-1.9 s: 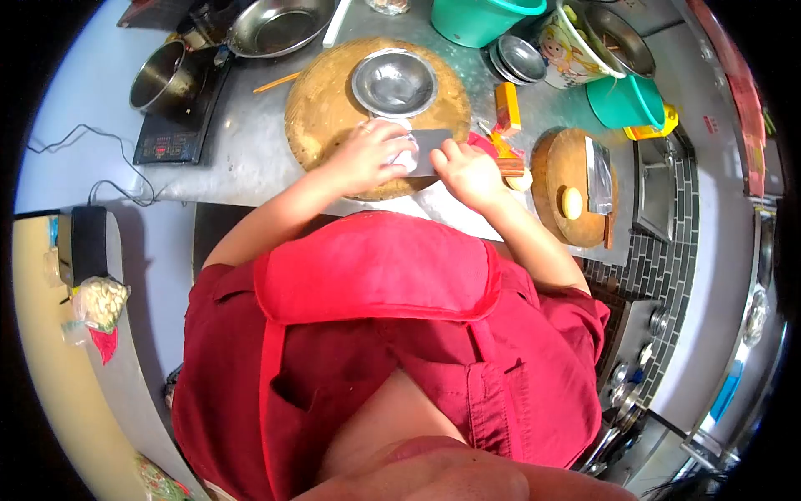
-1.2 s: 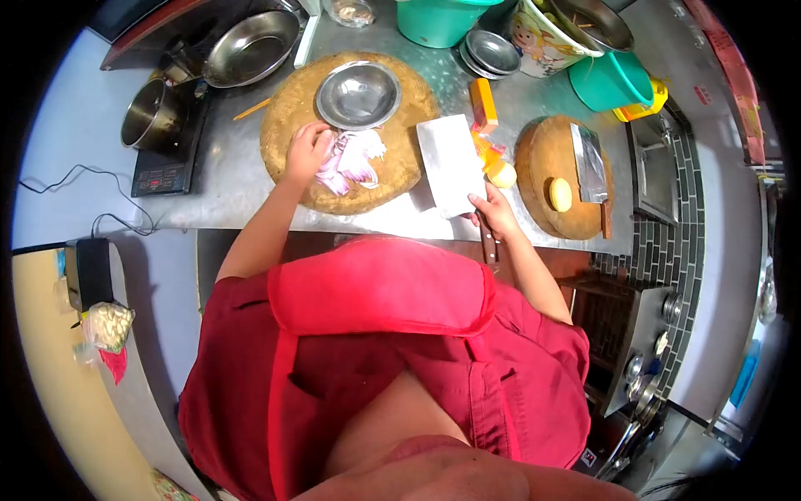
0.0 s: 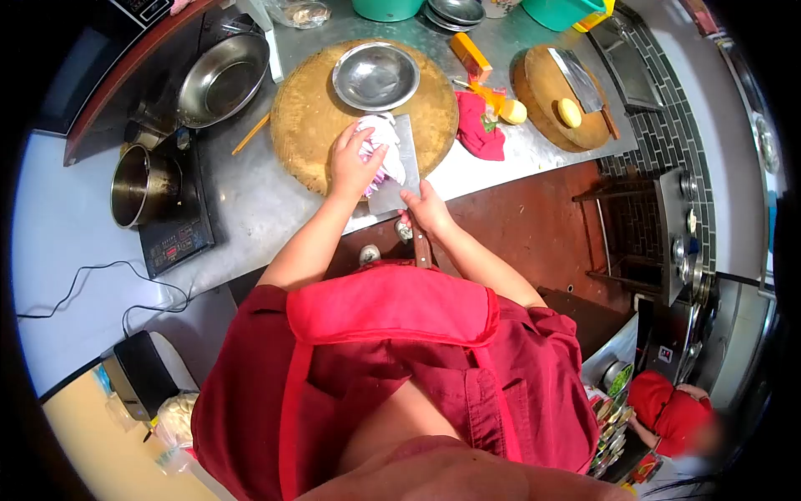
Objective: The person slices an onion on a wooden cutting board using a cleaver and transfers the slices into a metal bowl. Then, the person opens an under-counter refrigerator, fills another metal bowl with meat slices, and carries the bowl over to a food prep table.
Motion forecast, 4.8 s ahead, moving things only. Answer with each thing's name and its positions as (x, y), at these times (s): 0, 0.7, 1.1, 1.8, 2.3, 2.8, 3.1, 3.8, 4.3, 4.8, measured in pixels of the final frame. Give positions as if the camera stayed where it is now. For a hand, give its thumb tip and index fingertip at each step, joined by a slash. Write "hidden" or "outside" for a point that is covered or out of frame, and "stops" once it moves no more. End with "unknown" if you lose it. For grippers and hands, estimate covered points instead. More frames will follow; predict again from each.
cleaver with wooden handle: (400, 178) (390, 186) (391, 165) (415, 122) (456, 145) (411, 161) (377, 188) (426, 129) (395, 113) (418, 151)
sliced red onion: (382, 153) (371, 162) (375, 136) (364, 80) (371, 84) (371, 84) (371, 84) (371, 84) (352, 87) (402, 99)
shallow metal bowl: (376, 76) (376, 76) (376, 76) (376, 76) (379, 75) (372, 79) (372, 79) (375, 82) (354, 85) (410, 100)
left hand: (382, 148)/(371, 130) (350, 145)/(351, 143) (356, 113)/(355, 111) (408, 71)/(406, 62) (354, 71)/(351, 65) (366, 140)/(365, 122) (359, 153)/(353, 138) (368, 71)/(371, 64) (321, 85)/(324, 85) (378, 79)/(384, 78)
right hand: (402, 192)/(407, 190) (390, 206)/(395, 204) (397, 181)/(401, 180) (430, 118)/(425, 115) (477, 163)/(474, 157) (429, 178)/(426, 167) (390, 208)/(390, 201) (447, 157)/(452, 149) (408, 138)/(407, 141) (453, 158)/(440, 157)

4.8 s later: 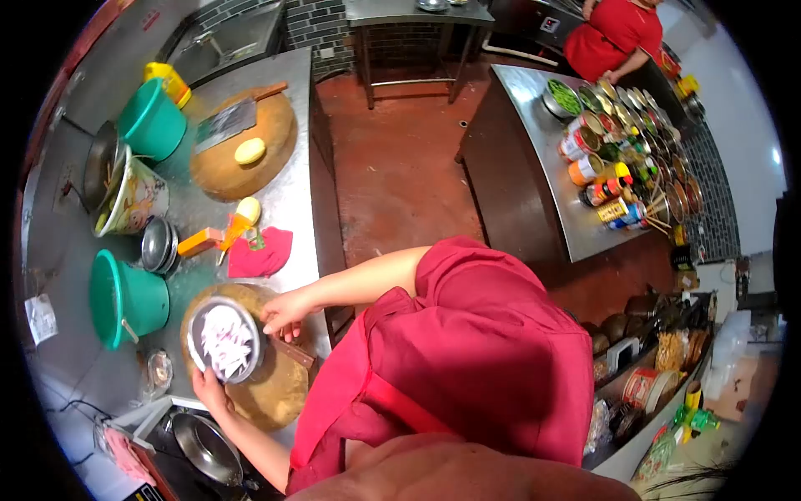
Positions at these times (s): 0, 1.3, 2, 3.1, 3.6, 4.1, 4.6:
cleaver with wooden handle: (270, 331) (248, 332) stops
sliced red onion: (227, 341) (545, 118) stops
shallow metal bowl: (225, 341) (544, 118) stops
steel refrigerator door: (328, 219) (328, 219) (327, 255) (417, 174) (421, 174) (393, 166) (383, 163)
left hand: (209, 367)/(208, 360) (387, 335)/(381, 337) (383, 422)/(379, 419) (293, 310)/(285, 311) (281, 330)/(281, 331) (363, 233)/(363, 232) (166, 258)/(159, 250)
right hand: (267, 330)/(269, 331) (438, 179)/(441, 195) (351, 329)/(341, 322) (483, 153)/(482, 153) (489, 151)/(487, 150) (482, 149)/(482, 150) (493, 148)/(504, 148)

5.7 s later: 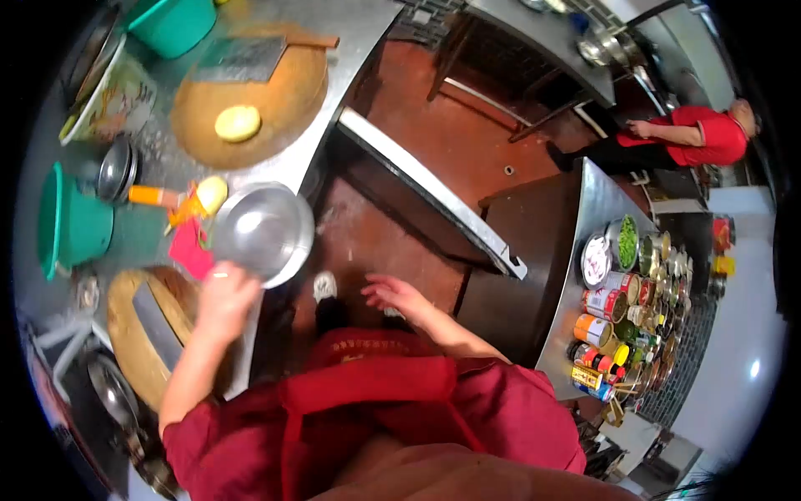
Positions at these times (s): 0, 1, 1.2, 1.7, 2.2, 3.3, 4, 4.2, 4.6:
shiny metal bowl: (262, 234) (358, 318) (353, 319) (344, 319) (344, 317) (324, 280) (337, 283) (337, 289) (344, 287)
raw meat slices: hidden hidden hidden hidden hidden (306, 294) (346, 295) (341, 284) (344, 283)
left hand: (250, 295)/(252, 286) (232, 257)/(220, 251) (234, 245)/(222, 239) (235, 241)/(228, 235) (232, 248)/(226, 243) (309, 301)/(297, 296) (351, 306)/(343, 294) (346, 296)/(339, 278) (318, 275)/(316, 265)
right hand: (380, 289)/(370, 278) (378, 324)/(377, 316) (374, 325)/(372, 322) (365, 324)/(364, 320) (363, 323)/(364, 319) (345, 289)/(346, 277) (363, 286)/(360, 279) (362, 291)/(359, 282) (366, 292)/(365, 288)

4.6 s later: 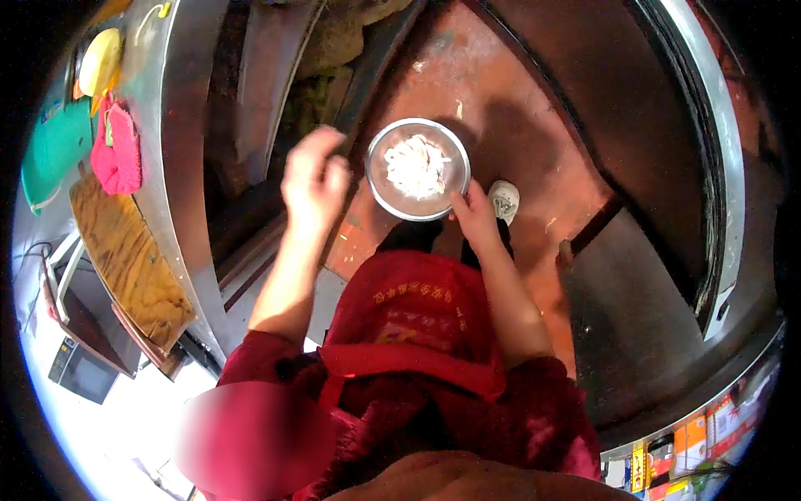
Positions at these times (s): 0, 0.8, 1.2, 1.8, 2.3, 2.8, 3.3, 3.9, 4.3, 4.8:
shiny metal bowl: (418, 169) (420, 194) (427, 199) (418, 196) (401, 187) (400, 181) (418, 197) (705, 454) hidden hidden
raw meat slices: (416, 167) (418, 192) (425, 195) (417, 193) (400, 182) (401, 177) (425, 208) hidden hidden hidden
left hand: (337, 156)/(334, 135) (230, 115)/(224, 110) (228, 124)/(224, 119) (228, 147)/(223, 144) (382, 230)/(391, 202) (382, 223)/(397, 201) (375, 253)/(409, 239) unknown
right hand: (452, 195)/(452, 184) (450, 218)/(451, 205) (456, 224)/(456, 214) (448, 220)/(451, 204) (433, 212)/(436, 194) (435, 208)/(439, 190) (470, 242)/(466, 219) (676, 469)/(686, 452) (738, 424)/(741, 415) unknown

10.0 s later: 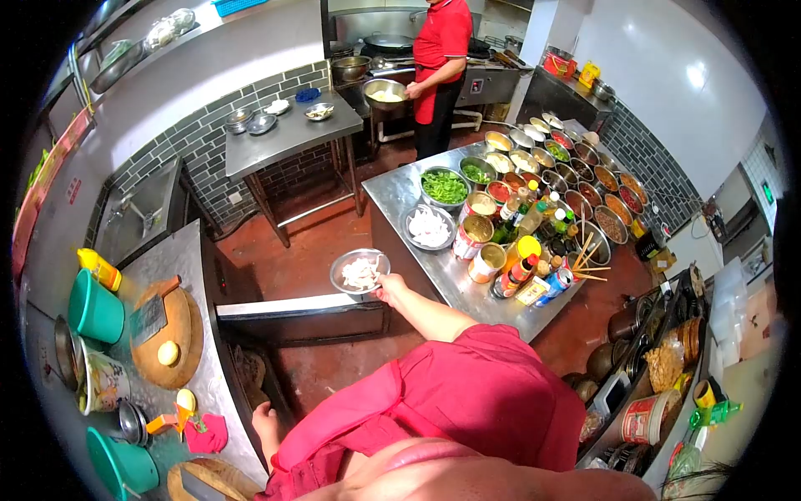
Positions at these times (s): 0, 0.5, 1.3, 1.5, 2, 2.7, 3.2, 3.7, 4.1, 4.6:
shiny metal bowl: (360, 271) (361, 274) (359, 275) (359, 273) (354, 273) (354, 273) (368, 268) (347, 336) (352, 395) (361, 408)
raw meat slices: (359, 273) (360, 276) (359, 276) (358, 275) (354, 276) (354, 276) (368, 270) (346, 336) (351, 395) (359, 407)
left hand: (271, 411)/(267, 404) (276, 413)/(272, 406) (271, 412)/(267, 405) (269, 413)/(265, 405) (265, 415)/(260, 408) (255, 415)/(251, 408) (258, 414)/(254, 407) (286, 430)/(280, 422) (271, 420)/(260, 423) (233, 445)/(227, 442)
right hand: (377, 277)/(372, 278) (377, 279)/(374, 281) (375, 279)/(373, 282) (376, 279)/(373, 281) (371, 280)/(367, 282) (371, 281)/(367, 283) (386, 278)/(383, 279) (370, 342)/(365, 338) (370, 394)/(368, 392) (378, 403)/(376, 402)

